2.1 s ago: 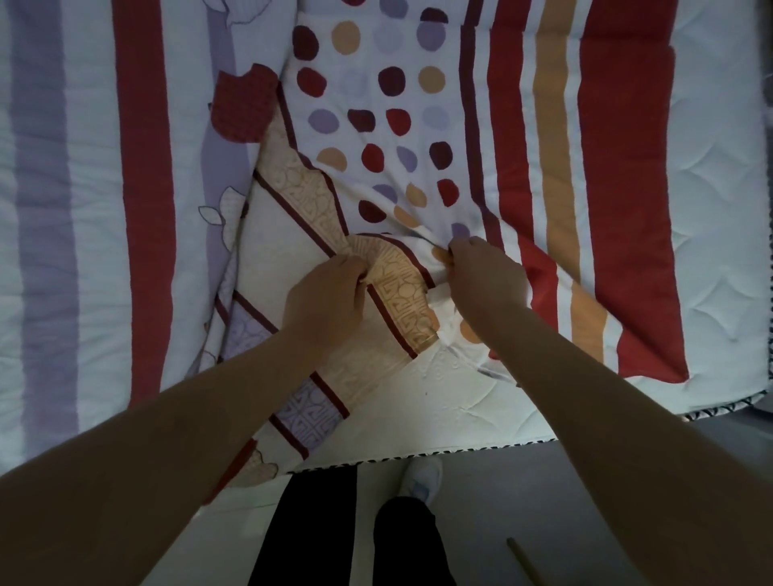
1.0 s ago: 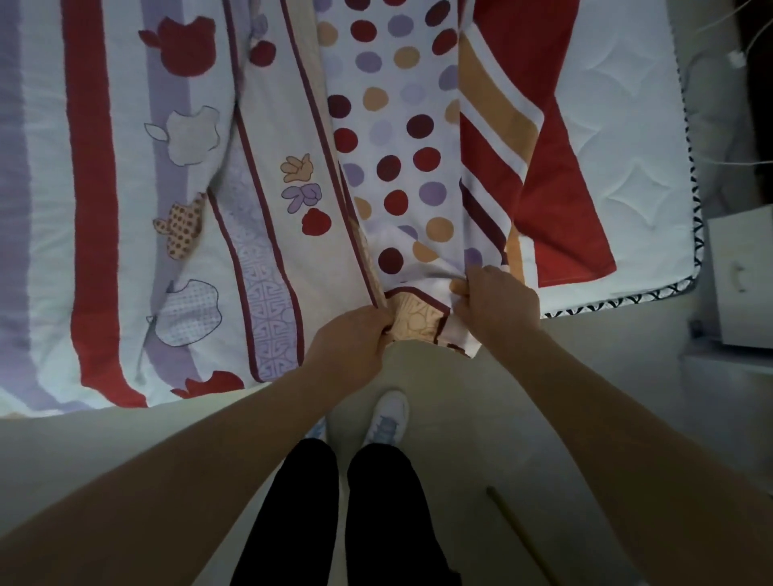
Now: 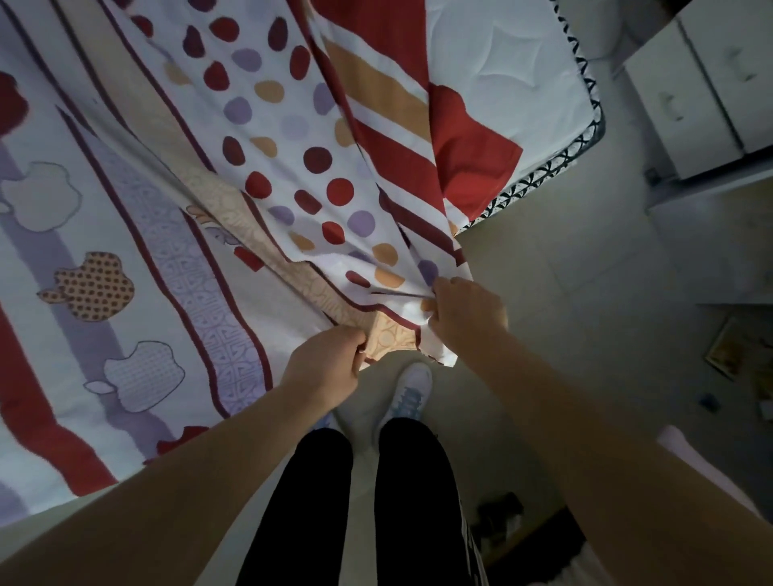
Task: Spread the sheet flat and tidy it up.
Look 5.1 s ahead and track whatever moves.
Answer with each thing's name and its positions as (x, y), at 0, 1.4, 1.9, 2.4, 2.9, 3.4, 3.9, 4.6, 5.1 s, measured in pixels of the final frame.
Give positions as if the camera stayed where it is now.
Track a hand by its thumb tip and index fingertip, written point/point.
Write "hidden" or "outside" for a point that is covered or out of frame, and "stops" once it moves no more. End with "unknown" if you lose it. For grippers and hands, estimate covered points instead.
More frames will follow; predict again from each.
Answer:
patterned bed sheet with stripes and dots: (223, 217) outside (251, 57) (272, 60) (339, 28) (455, 34) (557, 46) (586, 71) hidden
left hand: (364, 348)/(361, 343) (397, 92)/(395, 95) (452, 162)/(429, 148) (444, 158)/(439, 156) (519, 133)/(515, 136) (626, 148)/(620, 150) (697, 160)/(690, 162) (711, 174)/(701, 176) (689, 129)/(685, 135)
right hand: (424, 288)/(437, 292) (455, 69)/(454, 65) (453, 113)/(462, 117) (464, 137)/(475, 134) (541, 117)/(548, 122) (650, 134)/(650, 138) (719, 145)/(716, 151) (738, 156)/(739, 157) (732, 120)/(720, 121)

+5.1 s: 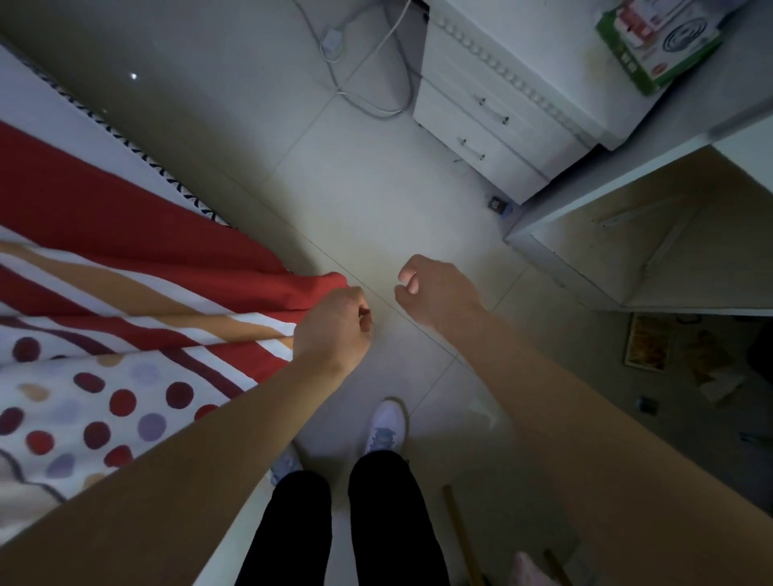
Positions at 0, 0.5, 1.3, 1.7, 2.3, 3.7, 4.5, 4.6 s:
left hand: (364, 311)/(365, 315) (105, 159)/(115, 162) unknown
right hand: (402, 285)/(402, 279) (243, 118)/(244, 113) unknown

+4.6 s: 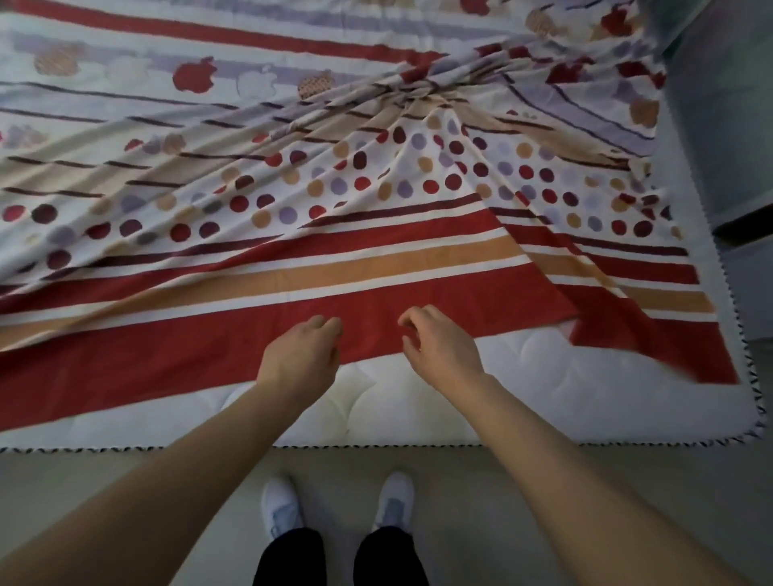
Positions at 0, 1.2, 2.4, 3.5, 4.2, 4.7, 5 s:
patterned bed sheet with stripes and dots: (332, 163) (347, 276) (333, 327) (350, 337) (292, 270) stops
left hand: (332, 345)/(332, 342) (310, 374)/(319, 372) (310, 511)/(317, 513) (343, 553)/(348, 558) (359, 532)/(349, 530) (226, 508)/(224, 516) (68, 519)/(66, 526)
right hand: (404, 336)/(400, 322) (389, 351)/(389, 349) (396, 485)/(398, 483) (426, 526)/(427, 523) (406, 517)/(407, 496) (301, 490)/(303, 473) (169, 494)/(175, 479)

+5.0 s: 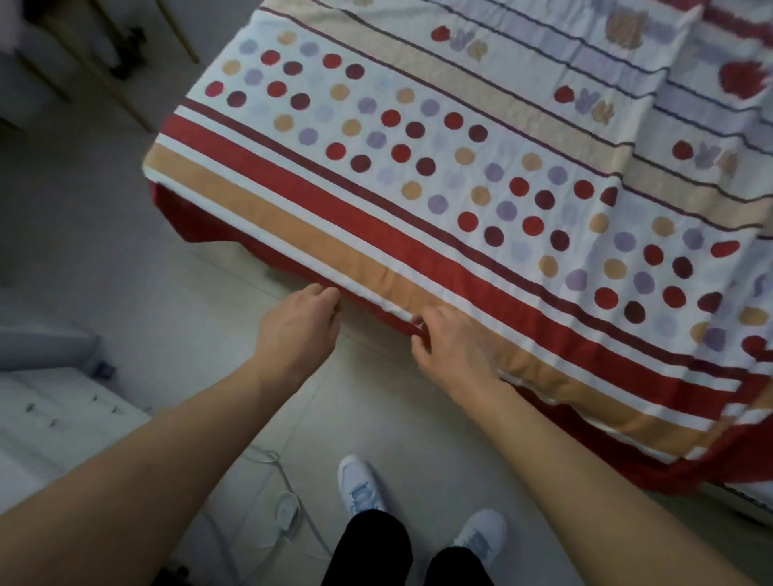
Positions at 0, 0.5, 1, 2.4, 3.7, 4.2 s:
patterned bed sheet with stripes and dots: (519, 181) (519, 181) (519, 181) (413, 172) (493, 203) (493, 203)
left hand: (339, 306)/(333, 311) (214, 228)/(216, 227) (155, 182)/(159, 183) (143, 183)/(133, 182) (412, 218)/(423, 213) (617, 341)/(624, 339)
right hand: (410, 332)/(415, 323) (275, 231)/(281, 222) (224, 183)/(229, 178) (181, 200)/(187, 203) (435, 253)/(453, 240) (624, 373)/(643, 367)

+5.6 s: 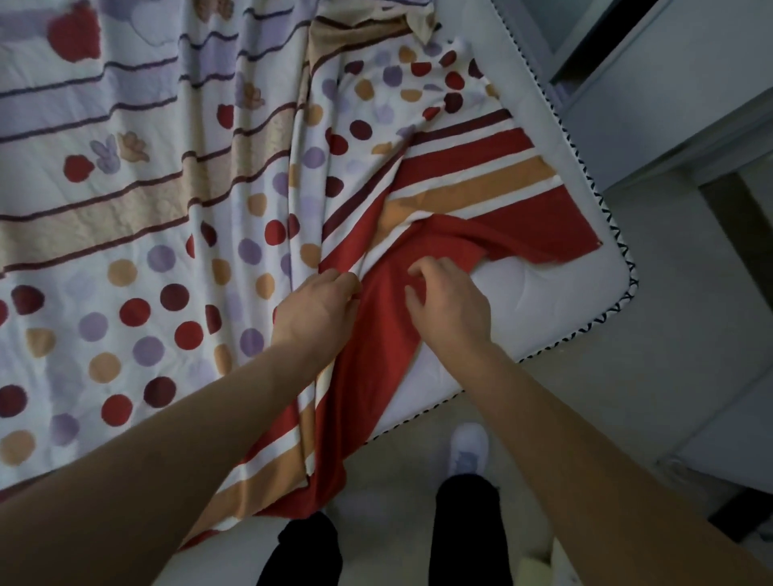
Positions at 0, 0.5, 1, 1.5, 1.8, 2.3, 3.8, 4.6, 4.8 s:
patterned bed sheet with stripes and dots: (199, 217) (199, 217) (286, 227) (293, 228) (303, 241) (324, 270) (448, 276) (462, 209) (462, 209)
left hand: (351, 296)/(353, 292) (376, 260)/(370, 257) (374, 261)/(373, 266) (408, 279)/(404, 278) (435, 312)/(432, 312) (497, 368)/(493, 368) (578, 385)/(570, 390) (623, 287)/(614, 297) (610, 246)/(601, 252)
right hand: (409, 285)/(413, 271) (432, 242)/(430, 227) (440, 228)/(435, 220) (460, 244)/(455, 241) (492, 277)/(486, 274) (543, 334)/(535, 325) (655, 370)/(652, 361) (680, 282)/(675, 274) (665, 260)/(660, 252)

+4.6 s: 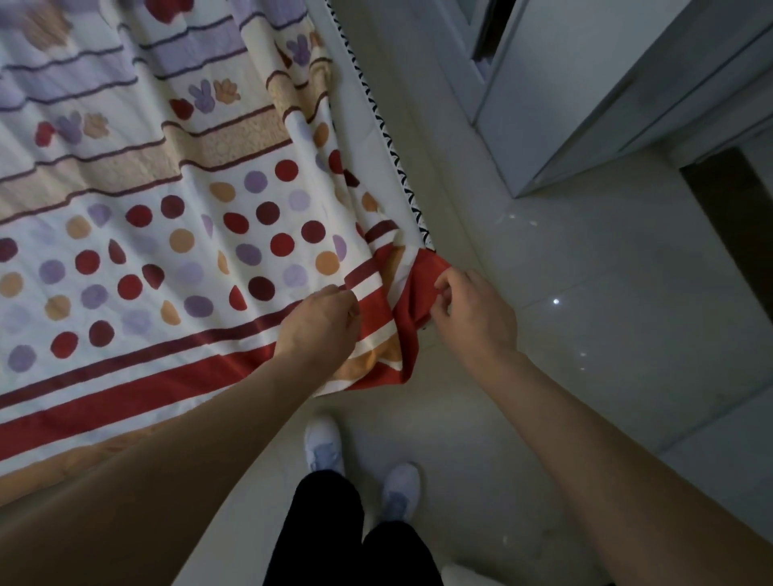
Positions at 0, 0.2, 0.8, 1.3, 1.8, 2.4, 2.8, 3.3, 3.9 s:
patterned bed sheet with stripes and dots: (175, 230) (175, 230) (234, 174) (265, 178) (346, 191) (371, 206) (364, 194) (271, 177) (271, 177)
left hand: (357, 302)/(356, 313) (356, 253)/(356, 260) (375, 200)/(383, 204) (420, 204)/(428, 210) (508, 216)/(513, 225) (525, 236)/(528, 244) (522, 246)/(530, 251) (482, 230)/(489, 233) (401, 190)/(416, 184)
right hand: (440, 295)/(440, 286) (434, 268)/(438, 259) (425, 246)/(435, 241) (466, 284)/(469, 286) (570, 346)/(572, 350) (592, 383)/(593, 387) (586, 375)/(587, 380) (549, 331)/(546, 334) (428, 250)/(441, 253)

